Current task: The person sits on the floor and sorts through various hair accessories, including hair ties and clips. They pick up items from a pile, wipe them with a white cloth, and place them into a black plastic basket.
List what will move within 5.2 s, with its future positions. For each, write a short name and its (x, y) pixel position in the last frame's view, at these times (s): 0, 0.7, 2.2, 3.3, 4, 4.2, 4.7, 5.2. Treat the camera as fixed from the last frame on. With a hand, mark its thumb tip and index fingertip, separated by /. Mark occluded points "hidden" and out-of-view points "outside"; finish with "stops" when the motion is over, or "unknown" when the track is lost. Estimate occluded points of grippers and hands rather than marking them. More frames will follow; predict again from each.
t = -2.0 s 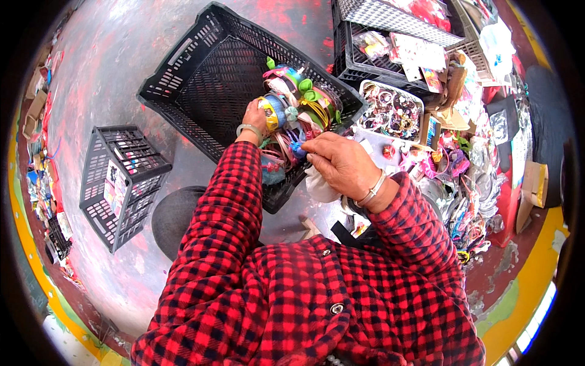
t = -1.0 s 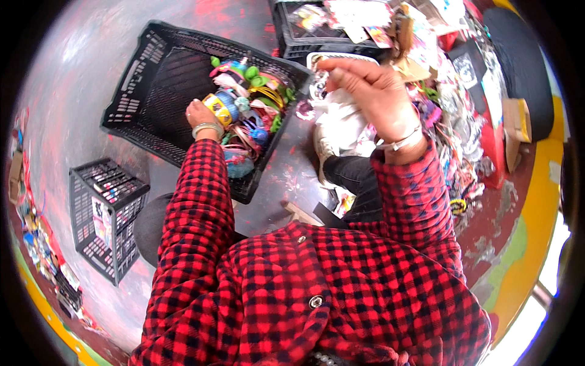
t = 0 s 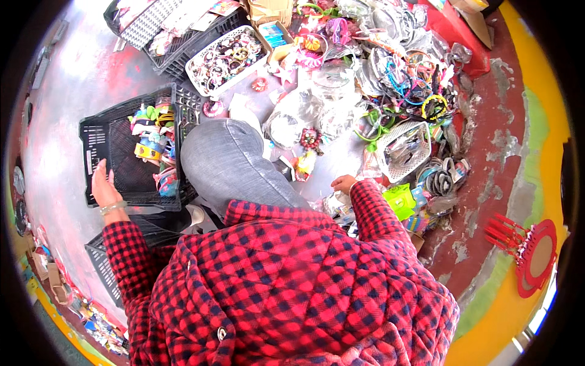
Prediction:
clear plastic bag of dark headbands: (294, 117) (292, 110) (64, 163) (65, 164) (85, 145) (81, 164) (79, 173) (90, 159)
white cloth: (336, 203) hidden (141, 150) (152, 144) (157, 139) (164, 141) (147, 157) (172, 141)
left hand: (97, 167)/(101, 160) (123, 165)/(127, 160) (97, 153)/(79, 135) (117, 147)/(101, 135) (104, 160)/(91, 155) (92, 153)/(96, 144) (100, 150)/(105, 136) (119, 148)/(114, 128)
right hand: (333, 188)/(330, 186) (277, 150)/(283, 128) (112, 124)/(112, 120) (120, 127)/(123, 115) (136, 109)/(128, 103) (137, 108)/(130, 105) (119, 125)/(116, 117) (142, 109)/(142, 100)

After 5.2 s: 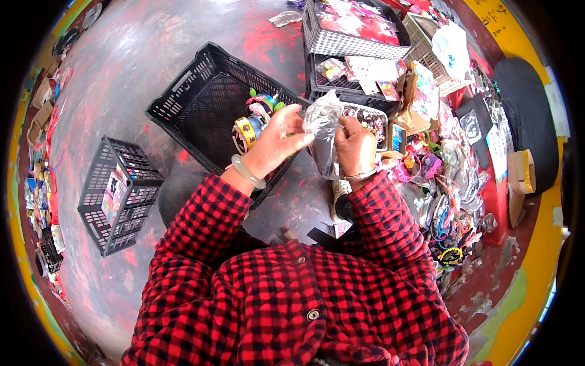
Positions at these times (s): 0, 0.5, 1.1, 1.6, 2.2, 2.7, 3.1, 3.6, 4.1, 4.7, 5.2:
clear plastic bag of dark headbands: (323, 131) (316, 127) (312, 124) (319, 119) (300, 119) (297, 116) (295, 114) (294, 118) (294, 124) (300, 127) (301, 132)
white cloth: (336, 172) (330, 170) (329, 168) (331, 168) (325, 177) (321, 173) (322, 172) (324, 174) (327, 174) (330, 172) (326, 182)
left hand: (305, 134)/(302, 109) (306, 135)/(300, 109) (297, 126)/(295, 121) (290, 115)/(299, 114) (307, 145)/(302, 114) (296, 144)/(294, 115) (297, 145)/(298, 117) (297, 150)/(301, 121) (299, 155)/(309, 128) (300, 136)/(292, 109) (297, 134)/(292, 114)
right hand: (338, 127)/(340, 119) (325, 132)/(330, 128) (333, 126)/(336, 120) (336, 130)/(337, 113) (316, 143)/(312, 121) (310, 136)/(319, 114) (310, 137)/(323, 121) (312, 137)/(322, 131) (321, 139)/(325, 139) (312, 134)/(319, 134) (310, 145)/(316, 142)

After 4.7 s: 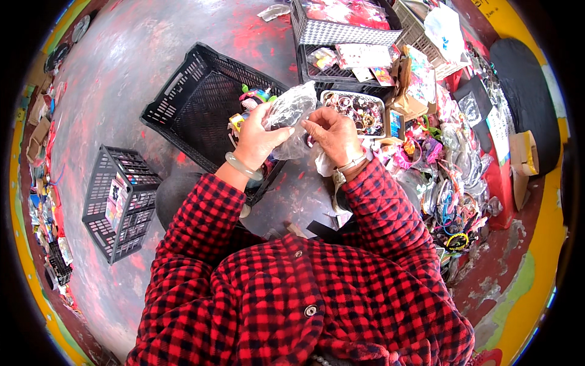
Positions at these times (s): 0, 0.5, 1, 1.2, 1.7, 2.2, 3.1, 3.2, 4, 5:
clear plastic bag of dark headbands: (291, 119) (293, 124) (299, 131) (301, 131) (297, 146) (294, 141) (297, 138) (297, 137) (302, 129) (293, 149)
white cloth: (324, 163) (321, 173) (329, 176) (328, 177) (330, 176) (325, 171) (323, 169) (322, 168) (323, 174) (328, 175)
left hand: (290, 128)/(281, 102) (289, 127)/(283, 107) (297, 138)/(290, 106) (295, 141)/(289, 104) (293, 141)/(297, 108) (293, 136)/(292, 111) (295, 140)/(295, 113) (295, 140)/(295, 113) (296, 140)/(282, 128) (289, 138)/(285, 136)
right hand: (304, 126)/(311, 125) (302, 137)/(308, 133) (306, 136)/(312, 138) (305, 138)/(311, 138) (307, 145)/(319, 152) (307, 136)/(318, 141) (312, 127)/(317, 131) (313, 125)/(317, 128) (310, 130)/(316, 131) (303, 147)/(310, 140)

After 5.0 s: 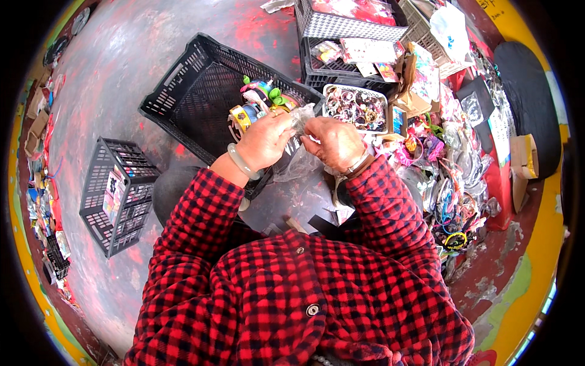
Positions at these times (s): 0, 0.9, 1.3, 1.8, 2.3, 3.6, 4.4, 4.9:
clear plastic bag of dark headbands: (296, 143) (298, 130) (300, 126) (301, 141) (298, 144) (298, 109) (310, 129) (310, 128)
white cloth: (332, 170) (327, 170) (325, 167) (322, 172) (328, 163) (333, 135) (341, 138) (348, 136)
left hand: (293, 132)/(288, 130) (295, 134)/(292, 131) (290, 136)/(295, 132) (291, 129)/(289, 130) (284, 121)/(280, 121) (246, 92)/(248, 95) (277, 116)/(285, 106) (278, 121)/(278, 119)
right hand: (307, 141)/(314, 134) (308, 128)/(314, 126) (304, 129)/(310, 124) (303, 135)/(307, 131) (316, 119)/(315, 115) (342, 99)/(341, 101) (348, 101)/(342, 105) (354, 96)/(354, 96)

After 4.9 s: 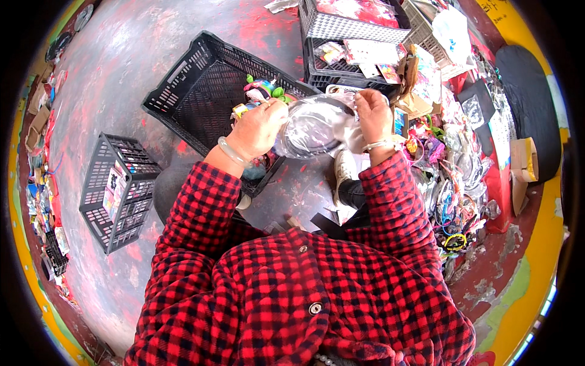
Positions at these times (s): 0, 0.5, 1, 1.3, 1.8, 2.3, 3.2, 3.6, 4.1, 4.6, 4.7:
clear plastic bag of dark headbands: (314, 126) (307, 116) (308, 96) (306, 91) (315, 99) (312, 113) (311, 121) (307, 123) (306, 108) (308, 119) (308, 118)
white cloth: (351, 135) (322, 169) (337, 142) (338, 143) (344, 138) (341, 140) (322, 158) (329, 154) (316, 166) (322, 167) (321, 167)
left hand: (282, 119)/(282, 117) (279, 116)/(281, 113) (270, 99)/(267, 100) (262, 96)/(261, 96) (270, 108)/(267, 107) (273, 101)/(276, 100) (303, 122)/(297, 105) (298, 119)/(292, 106) (293, 115)/(281, 100) (300, 130)/(284, 102) (299, 131)/(282, 101)
right hand: (357, 96)/(357, 96) (304, 135)/(302, 115) (341, 104)/(339, 98) (338, 108)/(342, 87) (357, 95)/(358, 84) (347, 100)/(351, 105) (310, 119)/(318, 126) (324, 119)/(323, 128) (301, 126)/(315, 135) (309, 130)/(306, 139) (309, 129)/(305, 138)

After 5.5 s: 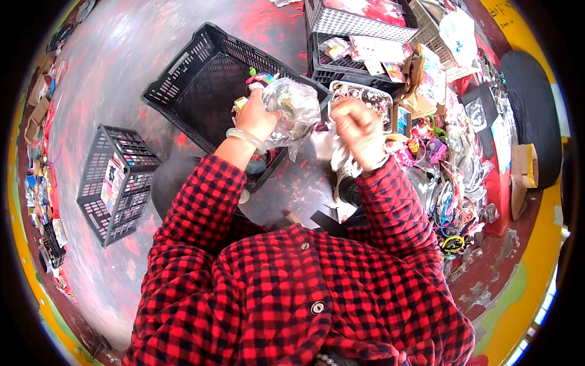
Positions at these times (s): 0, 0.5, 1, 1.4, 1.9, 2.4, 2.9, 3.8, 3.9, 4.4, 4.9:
clear plastic bag of dark headbands: (291, 112) (299, 113) (294, 129) (292, 139) (314, 133) (307, 143) (306, 150) (306, 176) (305, 177) (299, 169) (297, 165)
white cloth: (342, 154) (334, 171) (327, 185) (325, 189) (345, 165) (344, 175) (346, 180) (350, 198) (352, 198) (344, 195) (338, 198)
left hand: (278, 113)/(264, 93) (283, 114)/(271, 97) (285, 129)/(285, 116) (289, 133)/(290, 123) (301, 149)/(311, 109) (298, 151)/(304, 128) (294, 157)/(305, 131) (292, 173)/(308, 153) (294, 173)/(308, 154) (287, 166)/(304, 150) (291, 166)/(303, 149)
right hand: (328, 122)/(327, 122) (307, 146)/(303, 137) (301, 156)/(305, 150) (305, 163)/(306, 161) (330, 135)/(333, 135) (322, 143)/(325, 140) (323, 147)/(319, 133) (325, 164)/(325, 164) (325, 166)/(323, 165) (314, 156)/(310, 148) (307, 175)/(312, 159)

